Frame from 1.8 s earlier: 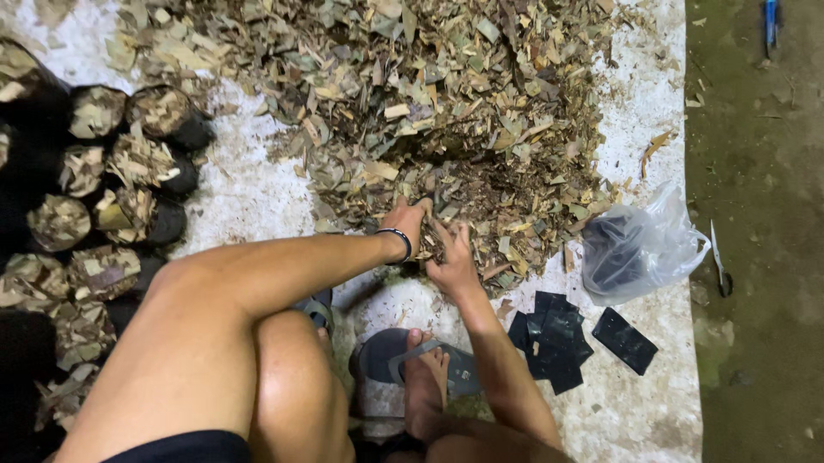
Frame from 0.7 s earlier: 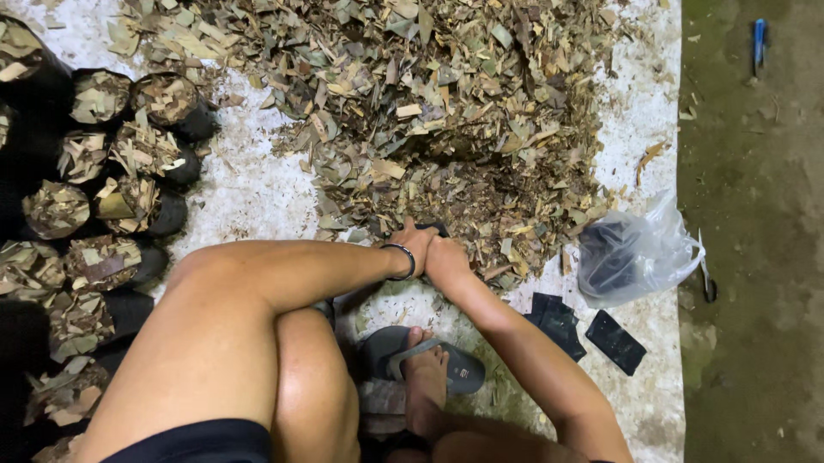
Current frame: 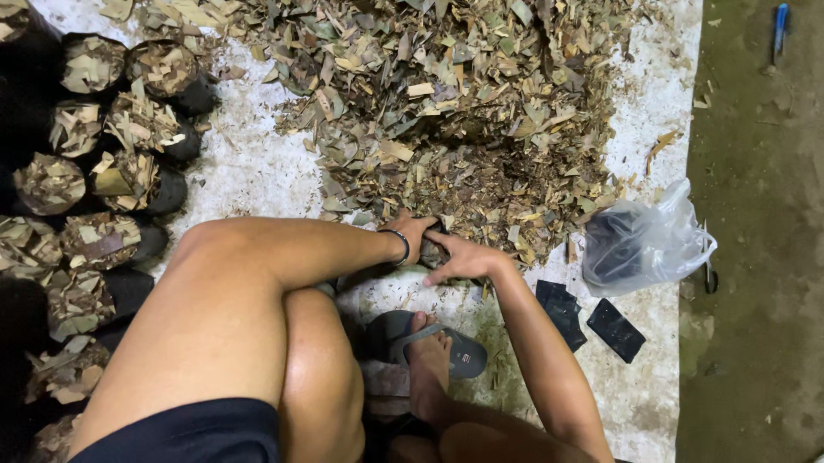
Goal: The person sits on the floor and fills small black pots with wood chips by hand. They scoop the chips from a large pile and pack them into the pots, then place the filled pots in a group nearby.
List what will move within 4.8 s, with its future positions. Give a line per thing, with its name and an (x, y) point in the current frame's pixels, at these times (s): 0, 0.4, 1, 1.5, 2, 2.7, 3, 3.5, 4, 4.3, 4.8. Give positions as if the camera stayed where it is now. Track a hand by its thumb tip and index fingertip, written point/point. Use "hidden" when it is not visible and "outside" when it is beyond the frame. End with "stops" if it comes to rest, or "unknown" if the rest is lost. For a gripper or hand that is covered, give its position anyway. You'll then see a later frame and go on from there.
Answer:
small black plastic pot: (433, 247) (426, 235) (425, 234) (412, 243) (404, 232) (399, 239) (391, 246) (393, 244) (392, 247) stops
left hand: (415, 259)/(435, 220) (409, 263)/(434, 222) (408, 251)/(429, 209) (397, 237)/(414, 218) (387, 227)/(392, 211) (388, 228)/(379, 212) (372, 240)/(367, 231) (374, 241)/(378, 235) (372, 224)/(366, 215) (369, 236)/(373, 230) (371, 229)/(383, 215)
right hand: (427, 282)/(431, 230) (427, 248)/(432, 244) (446, 252)/(433, 218) (443, 227)/(457, 157) (442, 224)/(447, 180) (414, 258)/(415, 266) (400, 270)/(406, 281) (407, 250)/(416, 253) (405, 265)/(410, 273) (402, 263)/(416, 257) (403, 262)/(403, 260)

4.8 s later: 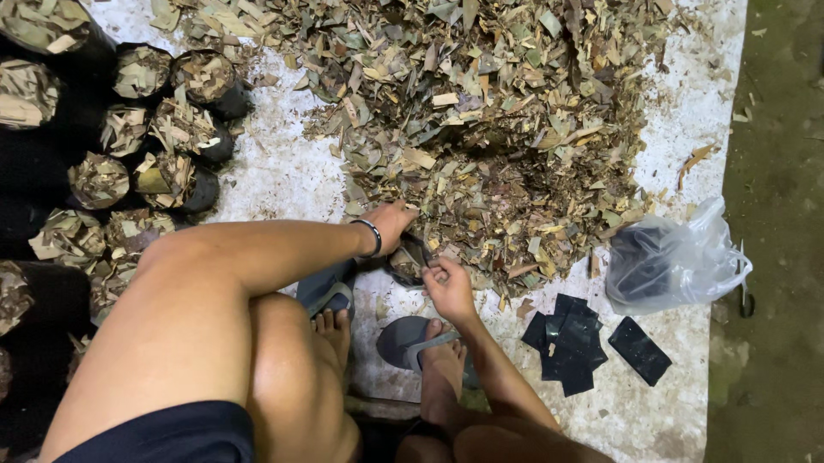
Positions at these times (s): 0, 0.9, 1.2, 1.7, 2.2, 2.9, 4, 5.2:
left hand: (394, 237)/(406, 223) (392, 245)/(389, 238) (395, 244)/(419, 229) (404, 251)/(416, 225) (394, 254)/(416, 236) (398, 259)/(415, 230) (409, 280)/(412, 249) (401, 262)/(436, 239)
right hand: (422, 272)/(422, 270) (428, 285)/(429, 279) (463, 268)/(462, 255) (473, 260)/(434, 208) (466, 242)/(432, 226) (475, 222)/(475, 204) (437, 252)/(451, 223) (422, 270)/(425, 263)

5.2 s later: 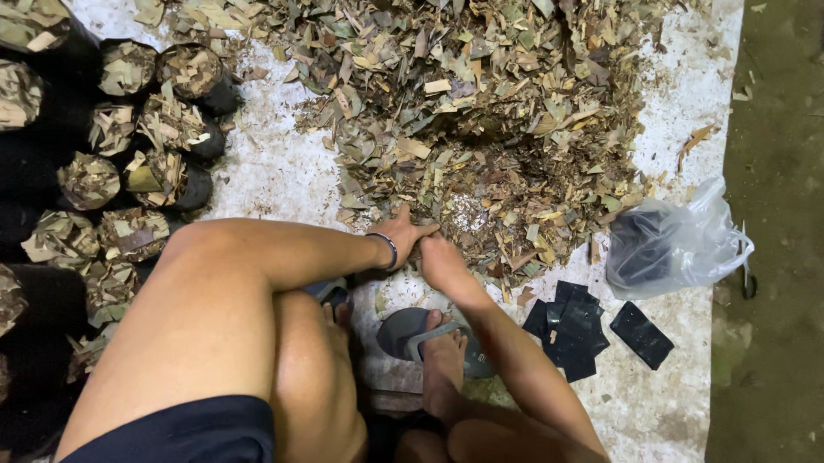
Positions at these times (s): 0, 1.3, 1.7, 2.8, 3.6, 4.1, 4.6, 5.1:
left hand: (402, 251)/(438, 227) (399, 232)/(389, 237) (400, 230)/(398, 222) (408, 233)/(408, 224) (396, 256)/(385, 255) (399, 247)/(386, 235) (396, 258)/(385, 260) (402, 244)/(385, 253)
right hand: (424, 258)/(427, 251) (420, 262)/(414, 220) (436, 240)/(443, 224) (418, 266)/(413, 238) (409, 269)/(408, 257) (402, 265)/(407, 253) (408, 262)/(411, 265) (406, 266)/(400, 243)

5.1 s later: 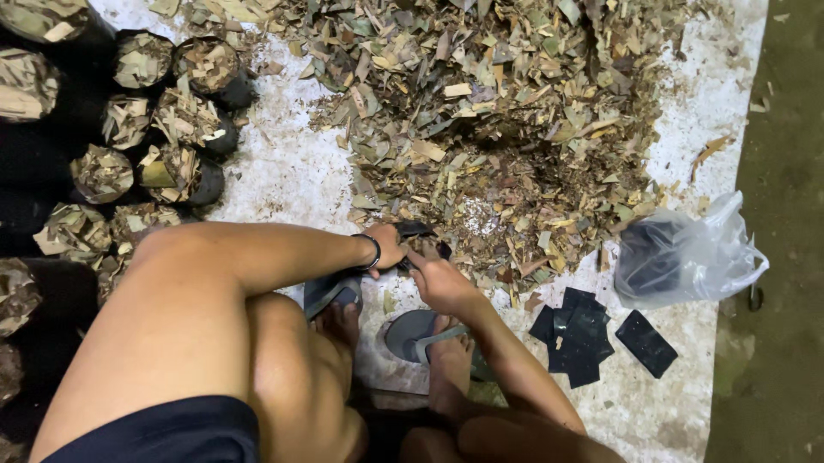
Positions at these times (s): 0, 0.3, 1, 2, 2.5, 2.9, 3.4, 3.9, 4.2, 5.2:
left hand: (407, 249)/(390, 257) (408, 252)/(391, 256) (408, 251)/(384, 255) (393, 262)/(376, 271) (410, 244)/(390, 239) (397, 262)/(380, 271) (391, 243)/(378, 240) (388, 254)/(375, 246) (385, 257)/(375, 253) (395, 232)/(394, 228)
right hand: (412, 272)/(406, 248) (436, 246)/(445, 218) (422, 278)/(410, 260) (407, 267)/(399, 257) (416, 264)/(412, 265) (429, 267)/(402, 246) (430, 270)/(408, 257) (420, 278)/(391, 266) (410, 279)/(394, 262) (402, 282)/(402, 244)

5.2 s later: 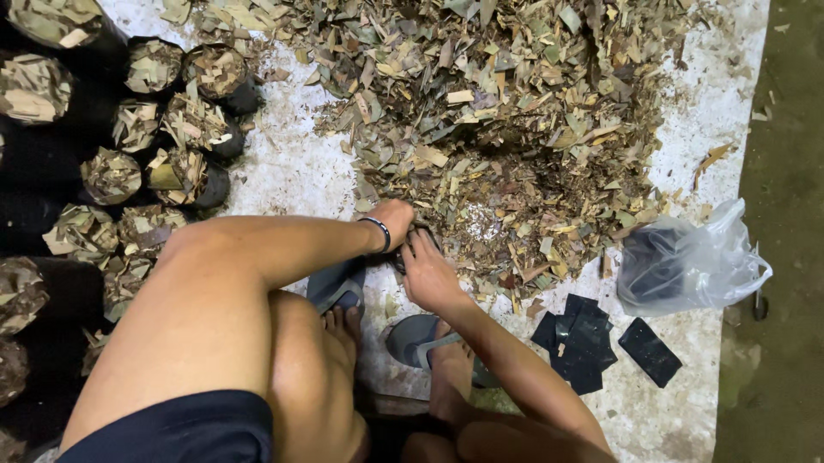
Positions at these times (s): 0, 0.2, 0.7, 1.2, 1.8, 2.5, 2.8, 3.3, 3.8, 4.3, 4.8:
small black plastic pot: (415, 244) (413, 246) (415, 252) (427, 252) (432, 255) (422, 254) (421, 253) (416, 248) (394, 229) (386, 233) (410, 265)
left hand: (400, 228)/(400, 224) (399, 232)/(400, 227) (410, 243)/(405, 225) (418, 255)/(399, 237) (443, 241)/(444, 236) (438, 235)/(444, 227) (424, 229)/(435, 218) (397, 234)/(412, 218) (367, 218)/(385, 201) (360, 224)/(376, 208) (392, 254)/(404, 239)
right hand: (407, 277)/(408, 240) (403, 272)/(406, 241) (437, 270)/(454, 248) (455, 252)/(454, 232) (416, 281)/(441, 244) (404, 277)/(438, 243) (408, 278)/(429, 239) (470, 279)/(460, 266) (493, 215)/(496, 189) (475, 219)/(483, 198) (484, 274)/(494, 238)

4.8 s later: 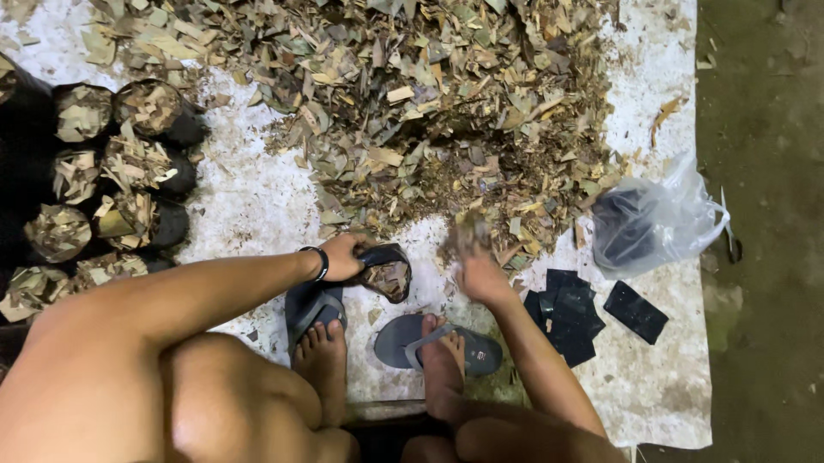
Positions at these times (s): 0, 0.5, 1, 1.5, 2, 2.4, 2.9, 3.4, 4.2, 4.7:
small black plastic pot: (384, 271) (405, 265) (409, 246) (416, 243) (414, 243) (417, 239) (419, 244) stops
left hand: (363, 264)/(373, 247) (384, 263)/(390, 241) (392, 244)/(389, 225) (388, 238)/(414, 220) (395, 236)/(417, 220) (389, 241)/(411, 215) (395, 246)/(415, 220) (390, 251)/(410, 221) (400, 249)/(414, 222) (385, 245)/(410, 221)
right hand: (459, 267)/(464, 230) (450, 261)/(440, 247) (427, 254)/(434, 246) (446, 240)/(444, 238) (457, 228)/(438, 164) (465, 205)/(444, 197) (471, 209)/(470, 187) (457, 233)/(455, 227) (439, 226)/(417, 200) (460, 205)/(454, 180)

